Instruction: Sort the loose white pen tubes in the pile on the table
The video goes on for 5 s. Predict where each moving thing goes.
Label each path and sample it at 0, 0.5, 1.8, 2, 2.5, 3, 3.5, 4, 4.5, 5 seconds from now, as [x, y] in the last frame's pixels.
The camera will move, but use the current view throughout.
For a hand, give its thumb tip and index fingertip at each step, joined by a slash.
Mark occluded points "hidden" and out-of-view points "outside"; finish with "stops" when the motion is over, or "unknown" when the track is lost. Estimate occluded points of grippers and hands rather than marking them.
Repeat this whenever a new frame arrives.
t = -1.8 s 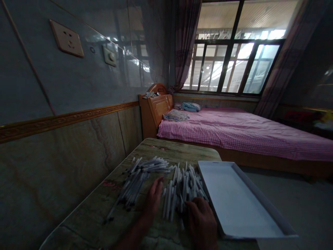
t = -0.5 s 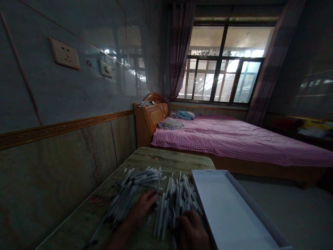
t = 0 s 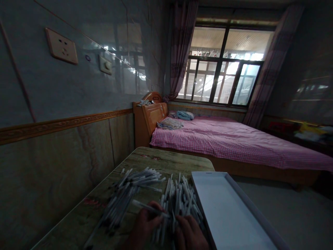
white pen tube: [151, 208] [157, 216] [157, 213] [157, 213] [157, 212] [156, 212] [153, 207] [154, 207] [157, 211] [134, 197]
left hand: [165, 216]/[160, 213] [169, 218]/[167, 221] [168, 215]/[167, 217] [168, 216]/[167, 216] [168, 215]/[166, 216] [168, 215]/[167, 216] [163, 207]/[161, 209] [163, 207]/[161, 210] [167, 215]/[166, 217] [147, 195]/[147, 199]

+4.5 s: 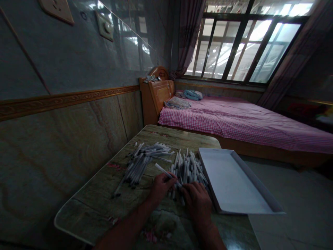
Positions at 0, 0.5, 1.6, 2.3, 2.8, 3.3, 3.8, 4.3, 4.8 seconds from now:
white pen tube: [168, 175] [149, 164] [172, 177] [180, 177] [182, 177] hidden hidden hidden hidden
white pen tube: hidden hidden hidden hidden hidden hidden hidden [157, 153] [173, 172]
left hand: [177, 178]/[176, 180] [160, 163]/[159, 166] [178, 181]/[178, 182] [159, 163]/[163, 167] [167, 172]/[168, 166] [160, 168]/[162, 162] [159, 159]/[163, 158] [160, 153]/[158, 153] [174, 171]/[171, 169]
right hand: [183, 188]/[183, 188] [190, 186]/[191, 190] [181, 192]/[178, 194] [186, 190]/[185, 186] [189, 188]/[187, 181] [185, 191]/[181, 187] [185, 190]/[180, 189] [188, 188]/[183, 185] [188, 186]/[185, 192]

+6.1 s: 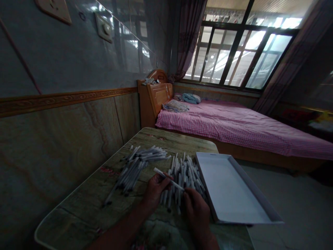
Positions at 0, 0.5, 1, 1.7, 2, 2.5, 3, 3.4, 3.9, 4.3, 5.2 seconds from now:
white pen tube: [169, 179] [169, 179] [164, 175] [163, 175] [170, 182] [169, 186] [176, 180] [176, 181] [170, 186] hidden hidden
left hand: [170, 179]/[167, 178] [170, 179]/[167, 177] [164, 173]/[162, 175] [163, 171]/[162, 173] [172, 180]/[170, 180] [159, 169]/[162, 174] [164, 175]/[163, 173] [160, 170]/[164, 173] [158, 170]/[162, 175] [147, 164]/[151, 167] [162, 172]/[164, 170]
right hand: [186, 194]/[183, 193] [187, 193]/[184, 191] [187, 195]/[185, 191] [181, 198]/[180, 194] [184, 196]/[179, 194] [180, 198]/[176, 198] [184, 194]/[181, 194] [184, 195]/[180, 194] [179, 198]/[176, 192] [190, 193]/[189, 184] [188, 197]/[184, 189]

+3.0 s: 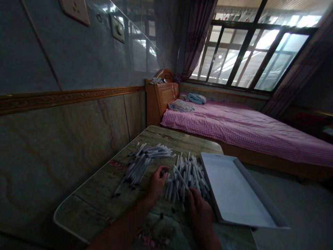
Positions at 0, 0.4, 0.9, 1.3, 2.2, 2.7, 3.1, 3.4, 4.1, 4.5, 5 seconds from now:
white pen tube: [181, 178] [181, 179] [175, 183] hidden hidden hidden hidden hidden hidden hidden hidden
white pen tube: hidden hidden hidden hidden hidden hidden hidden hidden [169, 174] [173, 181] [174, 181]
left hand: [170, 173]/[169, 170] [167, 167]/[170, 170] [164, 167]/[167, 172] [154, 161]/[157, 164] [168, 170]/[169, 167] [160, 163]/[163, 160] [157, 159]/[160, 158] [157, 162]/[160, 161] [175, 177]/[171, 175] [181, 185]/[178, 183] [181, 184]/[177, 183]
right hand: [189, 192]/[185, 192] [189, 192]/[185, 192] [184, 195]/[181, 190] [195, 191]/[194, 183] [193, 194]/[188, 187] [193, 193]/[188, 186] [192, 193]/[186, 187] [191, 193]/[185, 188] [191, 193]/[185, 188] [189, 192]/[186, 198] [189, 193]/[185, 192]

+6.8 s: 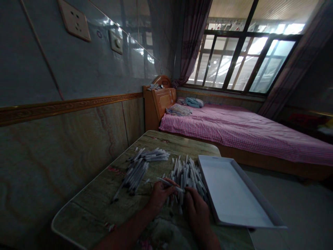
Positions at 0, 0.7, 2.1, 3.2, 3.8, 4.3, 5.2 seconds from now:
right hand: [188, 195]/[184, 192] [186, 196]/[184, 193] [188, 194]/[186, 187] [194, 194]/[195, 203] [191, 195]/[192, 207] stops

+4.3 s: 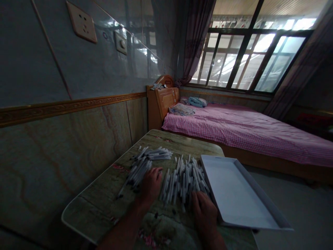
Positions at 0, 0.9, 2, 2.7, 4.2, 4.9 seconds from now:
left hand: [159, 173]/[164, 170] [153, 177]/[156, 170] [170, 179]/[171, 179] [181, 195]/[183, 193] [169, 177]/[168, 176] [167, 171]/[166, 171]
right hand: [193, 193]/[195, 205] [192, 193]/[194, 206] [193, 193]/[194, 205] [190, 195]/[187, 200] [191, 198]/[187, 194] [190, 195]/[188, 192]

